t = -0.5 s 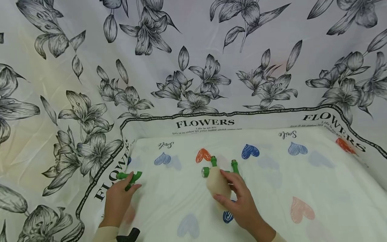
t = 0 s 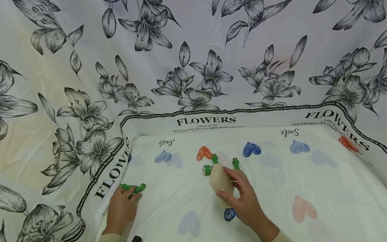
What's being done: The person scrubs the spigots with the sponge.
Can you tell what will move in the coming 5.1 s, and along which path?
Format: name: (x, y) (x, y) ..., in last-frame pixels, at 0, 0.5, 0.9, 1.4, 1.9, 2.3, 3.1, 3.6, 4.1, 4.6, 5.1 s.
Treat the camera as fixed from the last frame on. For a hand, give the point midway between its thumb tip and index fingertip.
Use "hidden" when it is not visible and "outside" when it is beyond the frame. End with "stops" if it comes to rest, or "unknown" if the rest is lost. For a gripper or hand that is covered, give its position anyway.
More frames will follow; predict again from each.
green spigot: (212, 167) (212, 167) (212, 167) (212, 167) (214, 168) (213, 167) (213, 172) (213, 188) (215, 191) (215, 186) (212, 172)
beige sponge: (221, 182) (229, 176) (248, 175) (262, 178) (261, 180) (256, 181) (224, 181) (229, 178) (232, 174) (230, 178) (223, 186)
left hand: (132, 191) (137, 176) (165, 153) (200, 155) (206, 168) (205, 163) (206, 163) (210, 169) (212, 172) (210, 168) (208, 166)
right hand: (216, 180) (225, 174) (244, 174) (259, 175) (258, 177) (252, 178) (219, 179) (223, 175) (228, 171) (224, 175) (217, 183)

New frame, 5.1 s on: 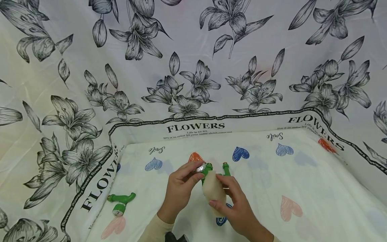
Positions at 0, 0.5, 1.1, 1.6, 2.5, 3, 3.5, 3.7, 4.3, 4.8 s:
green spigot: (204, 171) (204, 172) (207, 182) (207, 183) (203, 173) (202, 177) (206, 182) (206, 183) (201, 176) (200, 178)
beige sponge: (214, 190) (214, 190) (220, 183) (222, 181) (211, 191) (214, 190) (221, 182) (222, 182) (211, 190) (214, 189)
left hand: (199, 170) (198, 171) (202, 176) (201, 175) (195, 171) (196, 173) (200, 176) (200, 176) (192, 172) (189, 172)
right hand: (209, 187) (208, 188) (215, 180) (216, 178) (206, 191) (208, 187) (214, 179) (215, 178) (206, 189) (209, 188)

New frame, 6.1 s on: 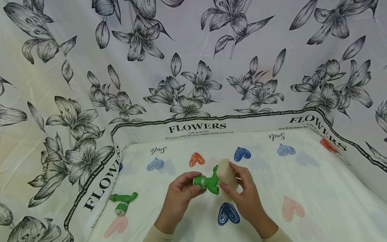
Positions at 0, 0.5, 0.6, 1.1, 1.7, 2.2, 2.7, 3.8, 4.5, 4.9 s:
beige sponge: (227, 177) (225, 179) (223, 181) (220, 182) (217, 187) (220, 184) (226, 177) (218, 184) (219, 182) (224, 177)
left hand: (197, 180) (197, 180) (196, 180) (195, 178) (193, 177) (194, 177) (197, 180) (194, 179) (210, 195) (209, 195)
right hand: (222, 174) (219, 177) (217, 178) (216, 180) (214, 185) (215, 182) (220, 176) (215, 182) (214, 180) (218, 174)

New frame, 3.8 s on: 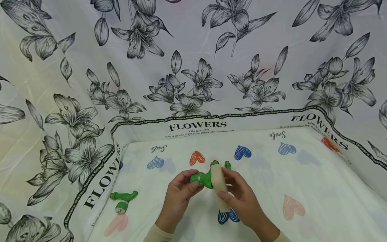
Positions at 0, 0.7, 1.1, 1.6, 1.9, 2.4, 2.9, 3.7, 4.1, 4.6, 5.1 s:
green spigot: (205, 179) (209, 187) (211, 186) (212, 185) (209, 185) (206, 178) (207, 185) (213, 186) (208, 185) (203, 176) (208, 184)
beige sponge: (219, 183) (220, 181) (224, 176) (225, 176) (221, 180) (216, 185) (219, 181) (225, 176) (220, 181) (215, 186) (222, 179)
left hand: (194, 178) (210, 194) (210, 194) (210, 192) (209, 191) (206, 190) (207, 192) (210, 194) (208, 191) (205, 189) (208, 190)
right hand: (216, 181) (215, 179) (218, 173) (220, 173) (216, 177) (211, 183) (214, 179) (220, 173) (214, 180) (209, 185) (217, 176)

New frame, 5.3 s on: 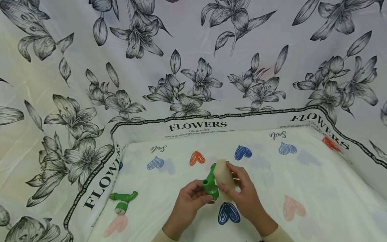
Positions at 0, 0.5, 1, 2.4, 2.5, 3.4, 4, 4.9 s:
green spigot: (210, 184) (206, 179) (201, 174) (202, 175) (202, 175) (204, 178) (203, 174) (206, 180)
beige sponge: (224, 177) (219, 183) (211, 190) (215, 190) (215, 190) (219, 190) (213, 191) (218, 190)
left hand: (208, 192) (207, 187) (201, 181) (201, 183) (200, 182) (203, 187) stops
right hand: (219, 175) (214, 181) (206, 190) (210, 186) (209, 187) (212, 183) (208, 188) (211, 184)

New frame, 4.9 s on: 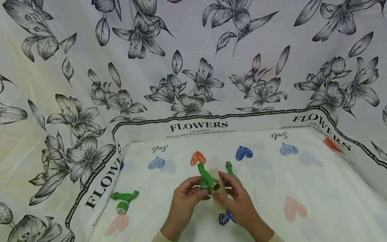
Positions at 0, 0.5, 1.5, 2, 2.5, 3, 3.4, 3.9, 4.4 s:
green spigot: (207, 180) (205, 178) (201, 178) (200, 179) (196, 178) (197, 180) (199, 183) (203, 187) (202, 186)
beige sponge: (219, 190) (217, 189) (216, 187) (216, 188) (213, 192) (216, 189) (218, 188) (220, 182) (221, 181)

